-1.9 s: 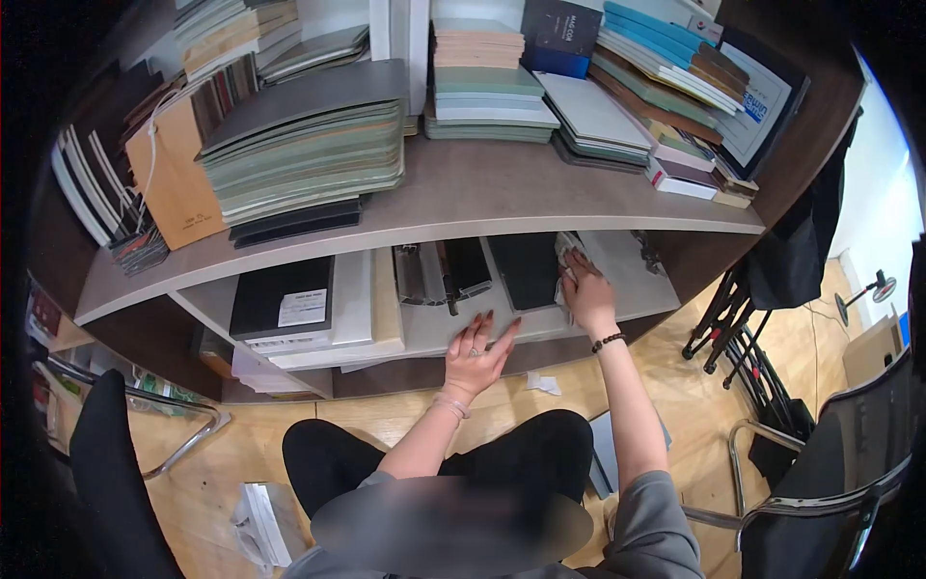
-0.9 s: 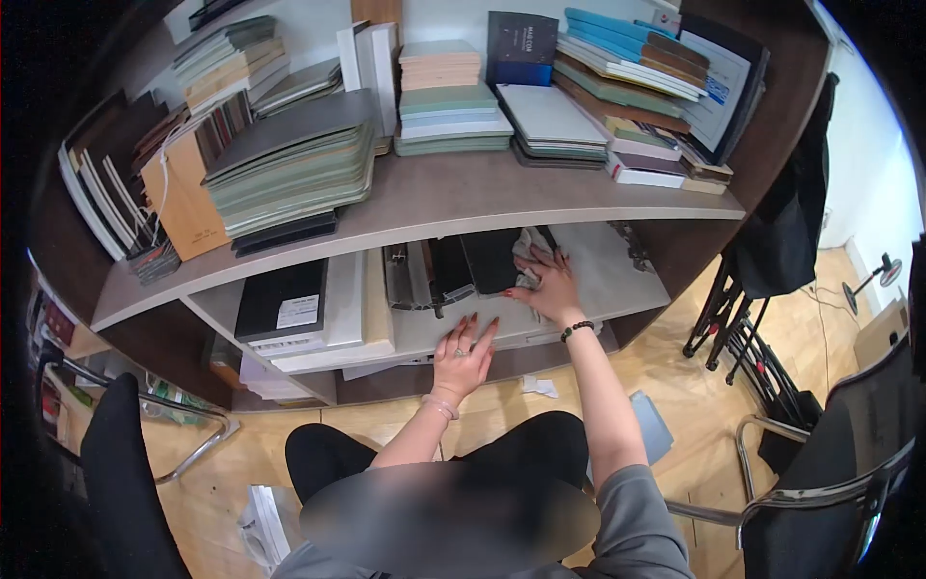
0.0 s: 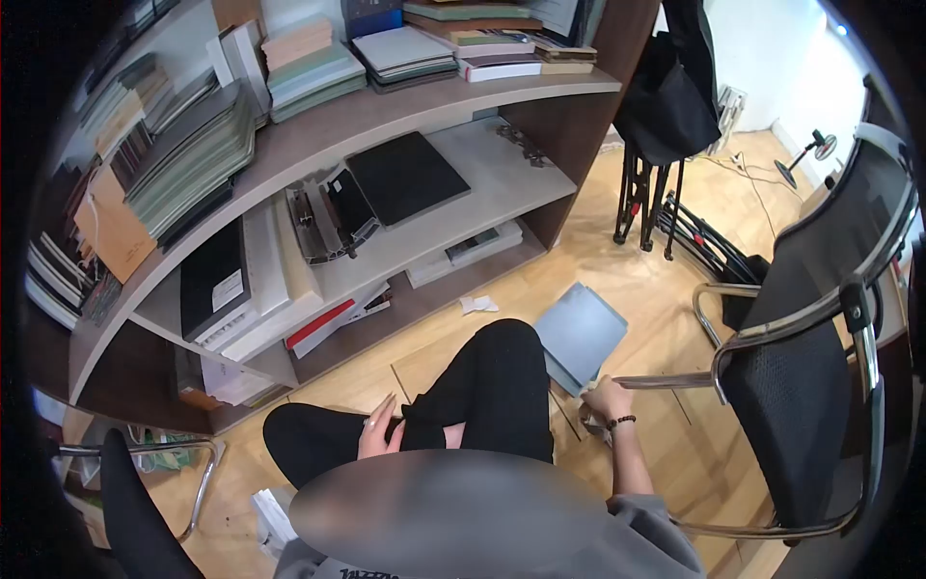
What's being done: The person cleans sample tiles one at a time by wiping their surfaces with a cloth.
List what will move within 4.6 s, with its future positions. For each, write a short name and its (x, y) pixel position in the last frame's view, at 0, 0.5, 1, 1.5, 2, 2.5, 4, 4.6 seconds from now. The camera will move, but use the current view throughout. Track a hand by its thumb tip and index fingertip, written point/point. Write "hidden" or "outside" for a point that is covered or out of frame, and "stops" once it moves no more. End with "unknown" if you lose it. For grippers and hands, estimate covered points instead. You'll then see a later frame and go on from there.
beige cleaning cloth: (592, 413) (593, 363) (599, 368) (607, 352) (616, 334) (410, 438) (270, 447) (284, 436)
grey square tile: (580, 331) (580, 331) (583, 330) (583, 324) (569, 300) (296, 457) (310, 486) (302, 470)
left hand: (402, 428)/(396, 402) (400, 425)/(399, 410) (398, 423)/(399, 411) (400, 423)/(399, 413) (397, 423)/(396, 412) (292, 458)/(325, 435) (288, 504)/(308, 476) (293, 483)/(288, 476)
right hand: (585, 379)/(605, 383) (580, 346)/(603, 354) (592, 349)/(609, 357) (602, 326)/(605, 336) (610, 301)/(612, 301) (377, 431)/(373, 418) (308, 481)/(278, 474) (311, 460)/(288, 439)

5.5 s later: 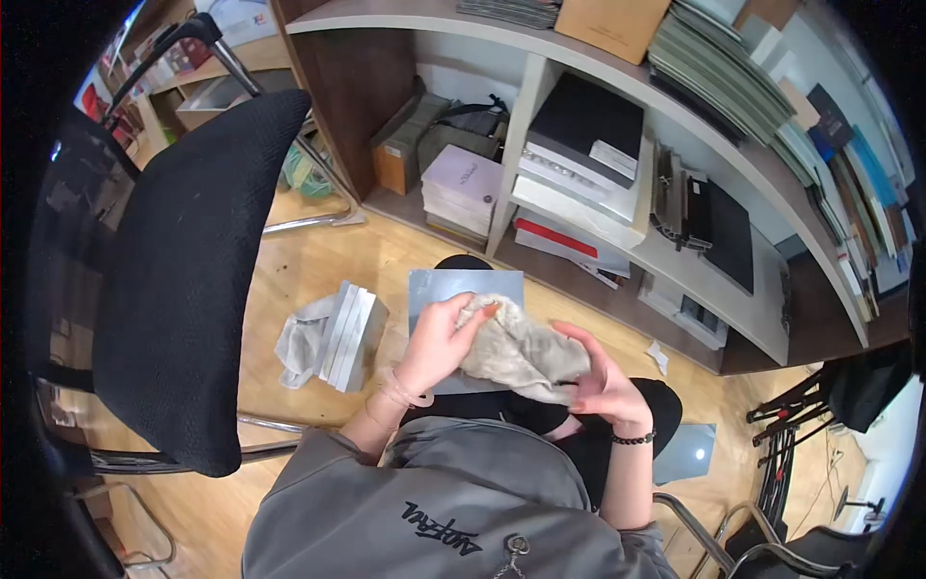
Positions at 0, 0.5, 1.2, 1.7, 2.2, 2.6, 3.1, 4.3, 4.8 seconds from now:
beige cleaning cloth: (521, 353) (580, 341) (550, 336) (569, 345) (531, 332) (517, 343) (490, 326) (438, 361) (427, 350)
left hand: (489, 321)/(486, 314) (568, 374)/(568, 314) (495, 355)/(507, 320) (476, 336)/(490, 301) (453, 308)/(452, 300) (531, 418)/(544, 389) (438, 332)/(427, 313) (391, 323)/(411, 311) (381, 326)/(418, 313)
right hand: (574, 394)/(557, 332) (589, 342)/(601, 303) (608, 343)/(596, 322) (651, 354)/(688, 318) (628, 335)/(637, 322) (546, 330)/(547, 315) (450, 378)/(464, 326) (459, 385)/(426, 348) (440, 381)/(412, 340)

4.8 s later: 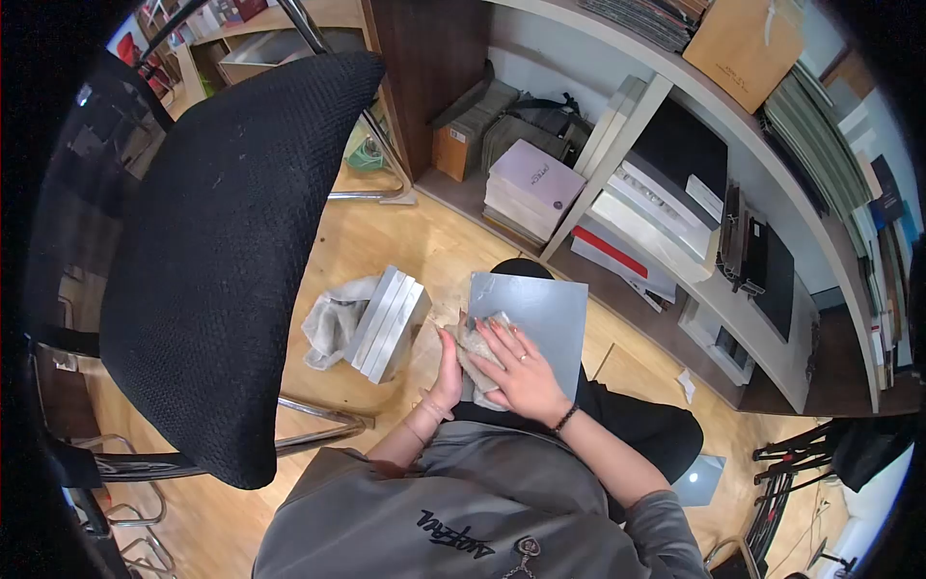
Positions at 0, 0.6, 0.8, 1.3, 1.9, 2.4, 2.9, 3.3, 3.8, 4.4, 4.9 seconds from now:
beige cleaning cloth: (482, 358) (483, 383) (503, 384) (495, 385) (556, 291) (554, 295) (540, 283) (502, 286) (544, 287) (573, 292) (560, 304)
left hand: (435, 325)/(471, 314) (438, 319)/(477, 311) (474, 318)/(485, 309) (476, 319)/(487, 310) (477, 320)/(478, 313) (479, 319)/(484, 316) (478, 321)/(480, 309) (456, 321)/(478, 312) (458, 320)/(475, 316) stops
right hand: (489, 390)/(469, 346) (504, 414)/(477, 382) (520, 416)/(494, 396) (509, 419)/(483, 401) (554, 322)/(547, 285) (546, 339)/(542, 296) (527, 327)/(525, 284) (504, 320)/(496, 277) (541, 324)/(536, 282) (555, 329)/(565, 285) (553, 349)/(555, 307)

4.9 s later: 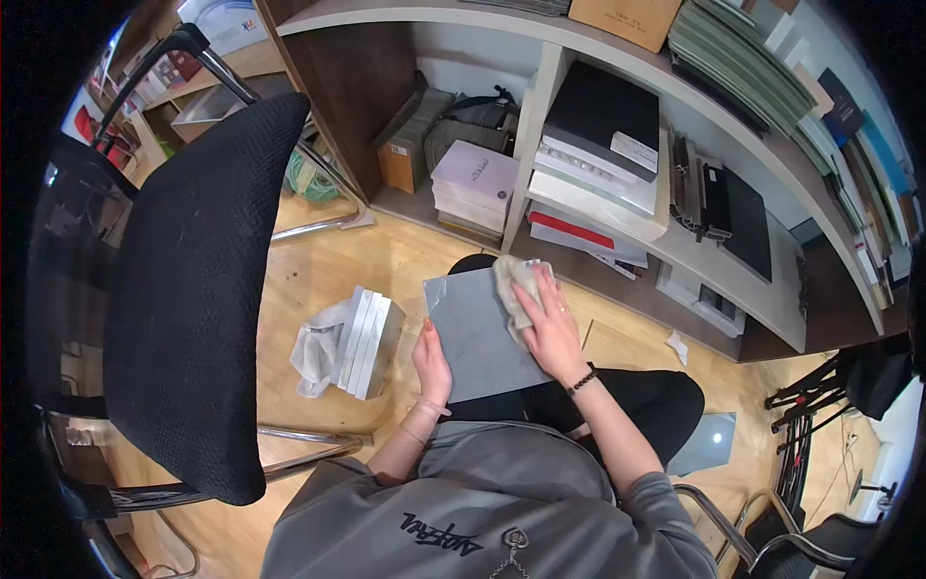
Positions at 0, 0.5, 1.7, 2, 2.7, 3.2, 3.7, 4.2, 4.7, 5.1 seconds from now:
beige cleaning cloth: (515, 289) (509, 304) (584, 367) (544, 387) (565, 317) (442, 346) (437, 347) (456, 353) (482, 355) (502, 378)
grey square tile: (488, 330) (490, 330) (527, 328) (514, 350) (472, 332) (474, 327) stops
left hand: (425, 324)/(442, 326) (432, 323)/(443, 322) (446, 315)/(449, 294) (408, 317)/(463, 317) (403, 352)/(443, 326) (408, 359)/(438, 332) (395, 351)/(441, 327) (422, 378)/(446, 343) (420, 380)/(452, 336) (419, 374)/(448, 331)
right hand: (518, 335)/(509, 294) (519, 345)/(499, 314) (567, 345)/(574, 323) (538, 396)/(543, 401) (558, 344)/(552, 322) (464, 358)/(429, 345) (467, 356)/(429, 338) (482, 367)/(445, 348) (505, 371)/(472, 357) (518, 396)/(484, 380)

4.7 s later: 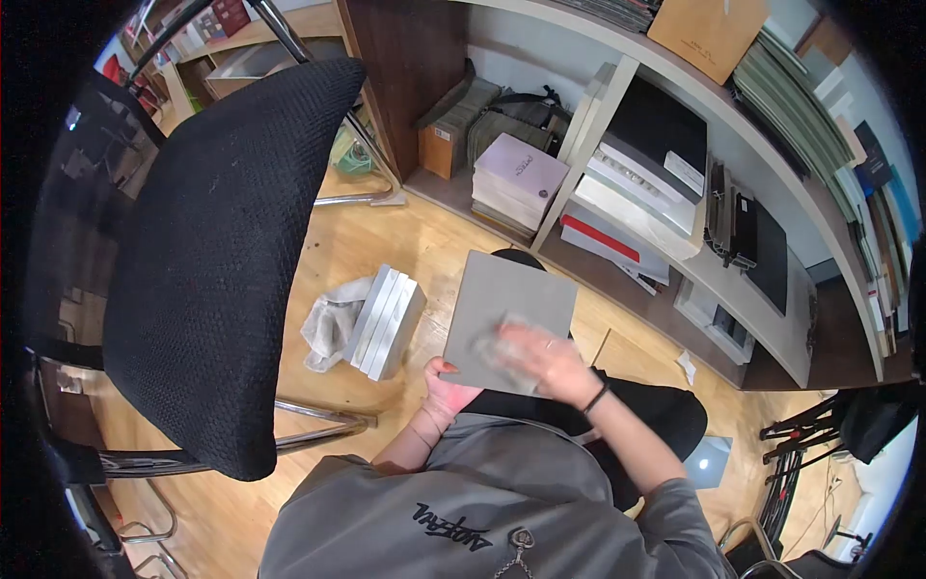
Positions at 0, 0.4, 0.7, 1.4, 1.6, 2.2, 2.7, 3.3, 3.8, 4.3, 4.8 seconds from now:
beige cleaning cloth: (509, 349) (524, 375) (560, 298) (502, 361) (512, 281) (496, 274) (548, 280) (551, 331) (598, 399) hidden hidden
grey square tile: (509, 321) (508, 323) (508, 324) (512, 319) (506, 323) (507, 325) (506, 325) (510, 327) (521, 335) (709, 401) (785, 364)
left hand: (443, 367)/(479, 327) (443, 360)/(476, 321) (440, 360)/(476, 323) (443, 363)/(478, 329) (440, 362)/(476, 326) (443, 347)/(475, 328) (445, 354)/(478, 332) (440, 352)/(475, 328) (441, 358)/(475, 333) (645, 343)/(681, 362) (741, 384)/(744, 348)
right hand: (529, 367)/(500, 349) (539, 393)/(509, 374) (567, 333)/(554, 298) (511, 376)/(486, 349) (526, 302)/(508, 270) (512, 298)/(494, 273) (561, 301)/(545, 280) (570, 359)/(552, 338) (608, 412)/(619, 389) (726, 460)/(734, 453) (819, 384)/(813, 380)

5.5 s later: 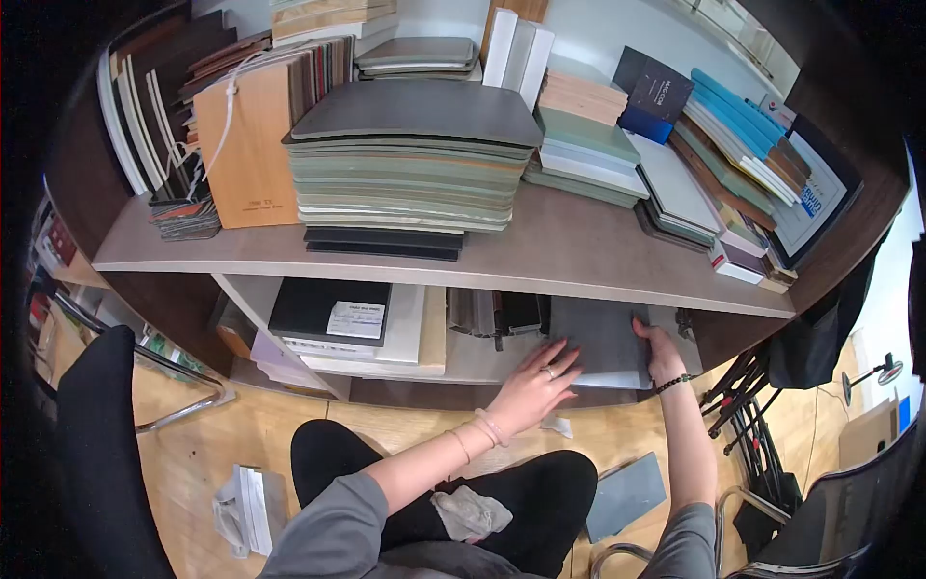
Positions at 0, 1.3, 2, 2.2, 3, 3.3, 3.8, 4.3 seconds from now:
grey square tile: (600, 339) (586, 312) (583, 308) (582, 308) (586, 296) stops
left hand: (575, 396)/(578, 370) (561, 374)/(548, 328) (555, 369)/(553, 330) (554, 369)/(556, 332) (372, 483)/(379, 467) (365, 484)/(368, 469) stops
right hand: (632, 320)/(631, 318) (593, 349)/(590, 326) (581, 338)/(584, 310) (582, 338)/(586, 310) (633, 495)/(660, 507) (614, 471)/(652, 498) (606, 478)/(646, 502) (613, 487)/(650, 504)

